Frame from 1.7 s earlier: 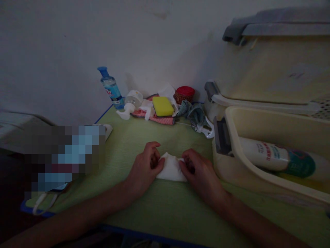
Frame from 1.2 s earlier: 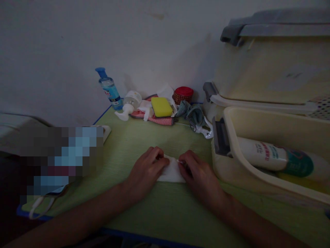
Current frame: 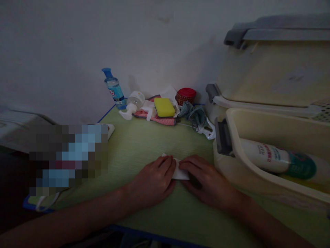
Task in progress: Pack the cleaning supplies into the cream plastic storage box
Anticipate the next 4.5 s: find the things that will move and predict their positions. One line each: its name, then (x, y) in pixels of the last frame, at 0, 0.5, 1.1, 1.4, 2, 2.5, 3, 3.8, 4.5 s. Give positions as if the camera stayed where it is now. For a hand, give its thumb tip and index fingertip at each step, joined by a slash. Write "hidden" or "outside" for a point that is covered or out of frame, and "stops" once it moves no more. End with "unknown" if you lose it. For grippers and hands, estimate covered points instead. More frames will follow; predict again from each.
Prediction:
folded white tissue: (178, 171) (187, 171) (178, 203) (176, 210) (177, 213) (177, 208) (177, 209) (178, 187) (180, 168)
left hand: (175, 178)/(177, 163) (181, 174)/(181, 174) (173, 223)/(175, 207) (169, 232)/(175, 215) (171, 235)/(174, 217) (176, 229)/(176, 214) (180, 229)/(177, 216) (177, 200)/(177, 190) (178, 171)/(175, 170)
right hand: (186, 179)/(179, 172) (195, 169)/(189, 165) (187, 193)/(179, 185) (188, 196)/(177, 191) (178, 204)/(186, 198) (181, 195)/(180, 195) (174, 200)/(182, 193) (180, 177)/(187, 179) (183, 167)/(188, 167)

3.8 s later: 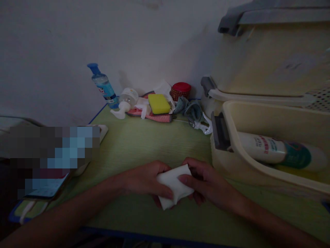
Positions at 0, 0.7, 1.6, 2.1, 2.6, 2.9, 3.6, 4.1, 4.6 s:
folded white tissue: (175, 186) (177, 166) (181, 161) (181, 159) (182, 169) (187, 173) hidden (267, 135) (244, 160)
left hand: (175, 199)/(175, 188) (175, 169)/(173, 168) (171, 163)/(174, 158) (171, 161)/(174, 153) (168, 167)/(177, 165) (171, 171)/(173, 165) unknown
right hand: (177, 176)/(184, 177) (180, 165)/(185, 165) (188, 167)/(189, 159) (187, 166)/(187, 156) (193, 173)/(195, 173) (196, 181)/(201, 183) unknown

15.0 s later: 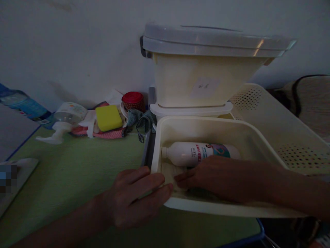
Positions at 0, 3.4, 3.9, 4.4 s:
left hand: (162, 190)/(167, 188) (157, 194)/(169, 188) (158, 197)/(169, 190) (152, 202)/(167, 183)

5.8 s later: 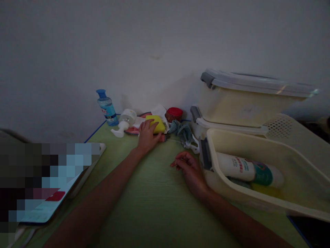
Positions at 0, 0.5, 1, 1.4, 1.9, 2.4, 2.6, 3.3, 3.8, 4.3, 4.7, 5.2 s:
left hand: (160, 132)/(159, 123) (159, 133)/(158, 125) (160, 134)/(158, 126) (166, 136)/(168, 137) (170, 162)/(173, 164) (168, 162)/(171, 165) (168, 163)/(172, 166) (168, 163)/(169, 167) (169, 163)/(166, 167) (169, 163)/(166, 166) (169, 163)/(167, 166) (162, 156)/(163, 158)
right hand: (177, 160)/(178, 159) (176, 159)/(178, 159) (175, 160)/(177, 160) (176, 157)/(178, 157) (172, 163)/(177, 162) (171, 165)/(175, 164) stops

